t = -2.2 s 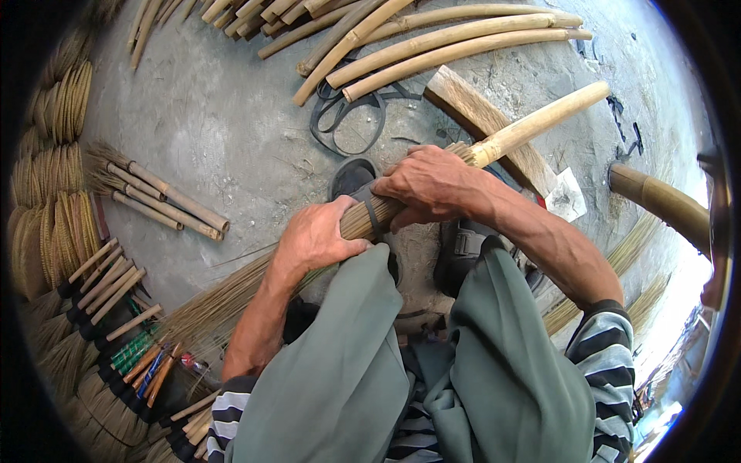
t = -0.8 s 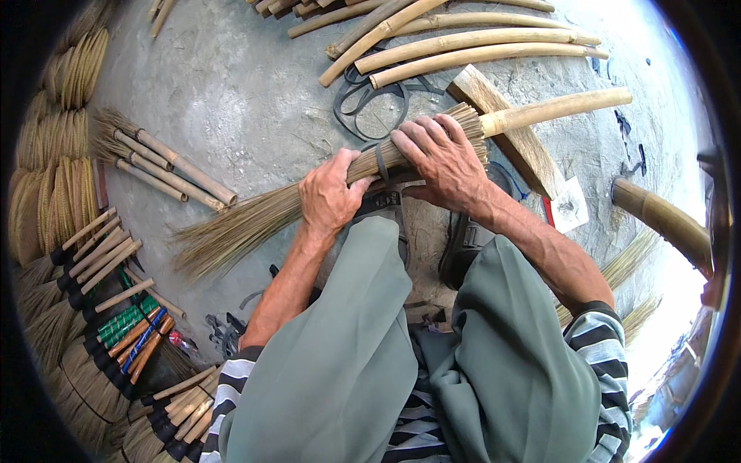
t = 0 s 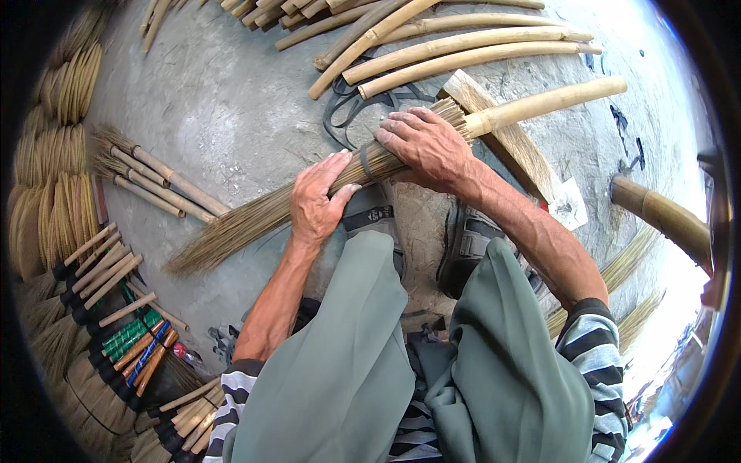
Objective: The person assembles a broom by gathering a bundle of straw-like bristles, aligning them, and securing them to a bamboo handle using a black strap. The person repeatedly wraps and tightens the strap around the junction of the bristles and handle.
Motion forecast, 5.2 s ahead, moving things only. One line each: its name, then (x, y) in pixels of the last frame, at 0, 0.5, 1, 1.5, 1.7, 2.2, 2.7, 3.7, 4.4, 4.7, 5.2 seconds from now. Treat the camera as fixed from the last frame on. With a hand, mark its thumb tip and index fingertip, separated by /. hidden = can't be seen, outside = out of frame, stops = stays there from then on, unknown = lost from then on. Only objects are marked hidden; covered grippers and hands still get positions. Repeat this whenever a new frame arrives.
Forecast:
straw broom with bamboo handle: (382, 160) (398, 158) (420, 157) (419, 165) (417, 156) (423, 162) (424, 163) (422, 165) (414, 167) (415, 182) (419, 164)
left hand: (352, 186)/(347, 157) (378, 193)/(366, 144) (420, 182)/(402, 140) (428, 189)/(416, 159) (431, 178)/(412, 136) (431, 177)/(426, 140) (433, 183)/(425, 144) (429, 178)/(420, 145) (438, 191)/(418, 145) (435, 202)/(420, 183) (424, 188)/(409, 151)
right hand: (401, 175)/(378, 131) (428, 155)/(407, 123) (456, 152)/(437, 110) (456, 154)/(441, 124) (450, 142)/(434, 118) (479, 171)/(457, 122) (483, 147)/(460, 117) (465, 178)/(440, 135) (444, 155)/(432, 131) (444, 167)/(430, 136) (446, 156)/(430, 128)

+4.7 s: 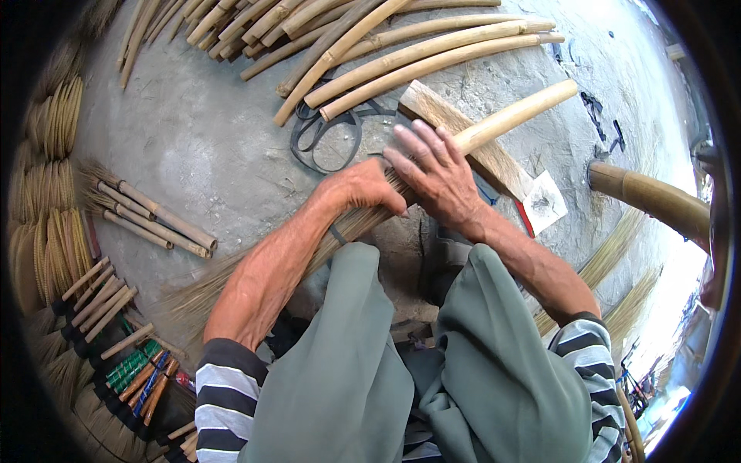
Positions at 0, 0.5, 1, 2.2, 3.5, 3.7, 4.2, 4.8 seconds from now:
straw broom with bamboo handle: (382, 197) (385, 178) (371, 182) (379, 186) stops
left hand: (402, 214)/(388, 196) (392, 201)/(376, 166) (323, 242)/(299, 208) (395, 204)/(375, 167) (385, 186)/(375, 169) (386, 188)/(376, 170) (393, 196)/(378, 171) (390, 209)/(373, 185)
right hand: (409, 179)/(391, 151) (410, 168)/(391, 142) (409, 162)/(395, 145) (408, 169)/(395, 148) (403, 173)/(385, 185) (409, 173)/(386, 189) (417, 204)/(423, 178) (399, 178)/(387, 161)

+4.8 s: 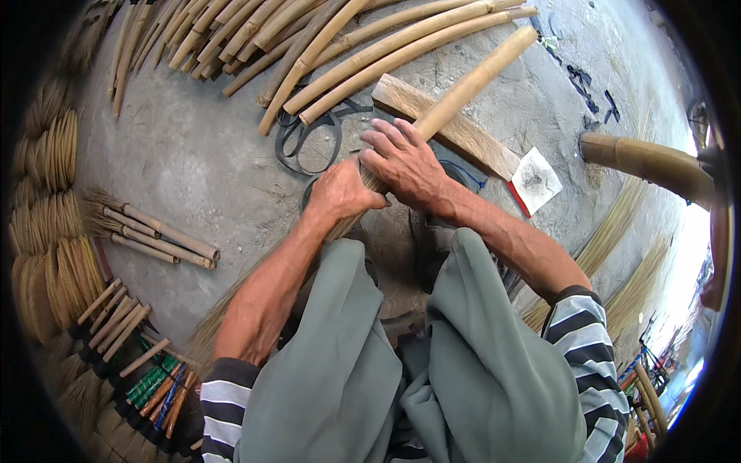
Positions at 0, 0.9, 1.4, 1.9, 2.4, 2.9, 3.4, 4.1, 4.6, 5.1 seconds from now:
straw broom with bamboo handle: (365, 179) (369, 195) (366, 188) (369, 178) (355, 177) stops
black rubber strap: hidden hidden hidden hidden (496, 289) (496, 289) (486, 272) (516, 278) (595, 300) (589, 302)
left hand: (377, 203)/(359, 182) (387, 206)/(377, 182) (384, 210)/(367, 187) (375, 197)/(362, 169) (368, 190)/(360, 155) (362, 186)/(355, 156) (368, 189)/(359, 161) (380, 190)/(365, 167) stops
right hand: (381, 171)/(367, 156) (388, 175)/(376, 165) (391, 169)/(375, 152) (384, 170)/(374, 155) (539, 220)/(557, 200) (488, 289)/(495, 281) (460, 237)/(474, 230) (515, 244)/(514, 239) (576, 256)/(575, 247) (471, 249)/(482, 240)

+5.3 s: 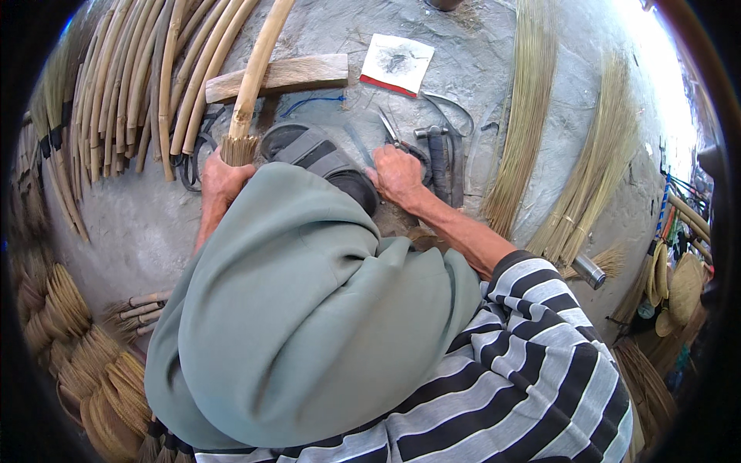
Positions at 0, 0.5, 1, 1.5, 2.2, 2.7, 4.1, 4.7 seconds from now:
black-handled scissors: (396, 141) (396, 141) (412, 141) (413, 124) (407, 126) stops
black-handled hammer: (439, 168) (439, 168) (439, 168) (439, 168) (439, 168) (446, 158) (455, 172) (455, 172)
hammer with red handle end: (457, 174) (457, 174) (457, 174) (457, 174) (457, 174) (465, 162) (474, 180) (474, 180)
grey-black rubber strap: (366, 156) (366, 157) (422, 132) (440, 130) (443, 124) stops
right hand: (367, 172)/(378, 160) (370, 170)/(380, 161) (416, 129)/(416, 130) (458, 108)/(462, 103) (421, 192)/(412, 184) (441, 187)/(447, 180) (479, 141)/(483, 138) (478, 152)/(474, 128)

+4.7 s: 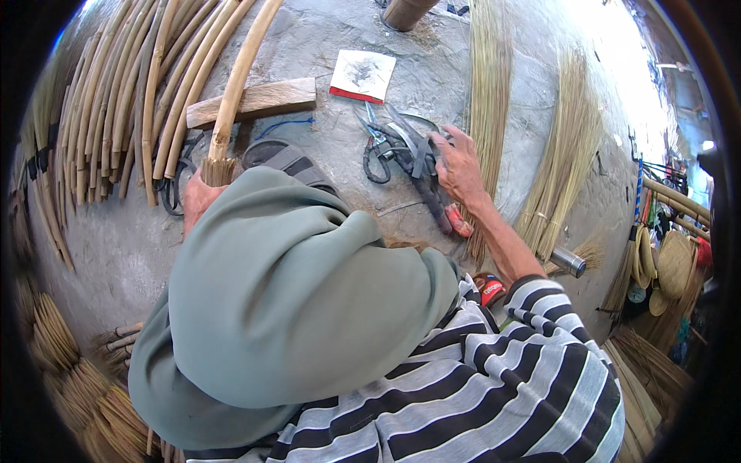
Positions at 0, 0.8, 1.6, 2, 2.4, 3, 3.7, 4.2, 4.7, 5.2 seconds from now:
straw broom with bamboo handle: (214, 182) (227, 187) (226, 194) (227, 186) (230, 184) (227, 183) (220, 181) (229, 182) (221, 180) (219, 177)
hammer with red handle end: (443, 197) (443, 197) (443, 197) (443, 197) (443, 197) (443, 197) (443, 197) (443, 197) (443, 197) (434, 176)
short wide black rubber strip: hidden hidden hidden hidden hidden hidden (270, 172) (316, 177) (353, 182) (345, 176)
left hand: (231, 187)/(216, 170) (239, 191)/(216, 174) (238, 190)/(239, 188) (244, 183)/(226, 175) (244, 181)/(224, 172) (242, 179)/(225, 169) stops
right hand: (442, 160)/(437, 137) (344, 153)/(331, 131) (233, 164)/(209, 161) (229, 163)/(215, 158) (259, 177)/(262, 165) (236, 178)/(251, 177) (228, 152)/(219, 148) (314, 99)/(305, 87) (386, 193)/(384, 185) (435, 197)/(441, 191)

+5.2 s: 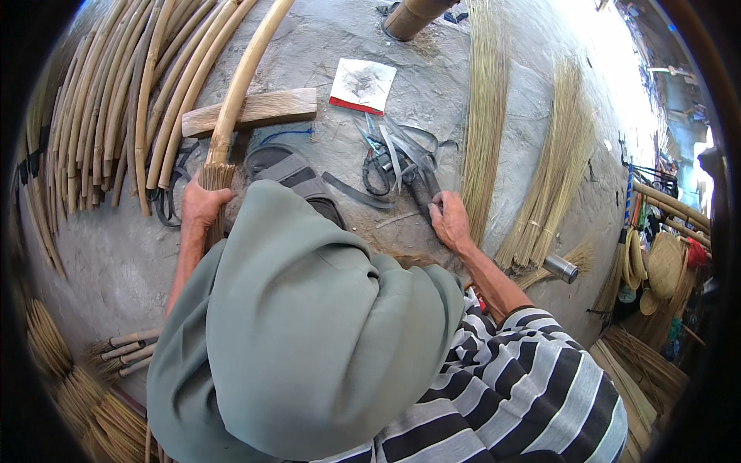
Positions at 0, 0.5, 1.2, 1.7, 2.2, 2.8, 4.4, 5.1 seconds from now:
straw broom with bamboo handle: (215, 188) (218, 188) (218, 187) (222, 187) (226, 184) (226, 188) (230, 200) (226, 195)
long knife: hidden hidden hidden hidden (336, 145) (256, 144) (261, 168) (268, 140)
black-handled hammer: (418, 191) (408, 173) (408, 173) (408, 173) hidden hidden hidden hidden
hammer with red handle end: (433, 189) (414, 184) (414, 184) hidden hidden hidden hidden hidden
left hand: (230, 192)/(219, 174) (234, 193)/(226, 174) (233, 191)/(228, 167) (237, 190)/(218, 171) (241, 188)/(224, 171) (242, 191)/(226, 175) (241, 197)/(223, 191) (236, 198)/(225, 170)
right hand: (433, 207)/(438, 201) (451, 220)/(459, 215) (458, 238)/(465, 234) (475, 254)/(480, 248) (386, 195)/(389, 186) (298, 176)/(306, 175) (305, 179)/(299, 169) (311, 157)/(304, 148)

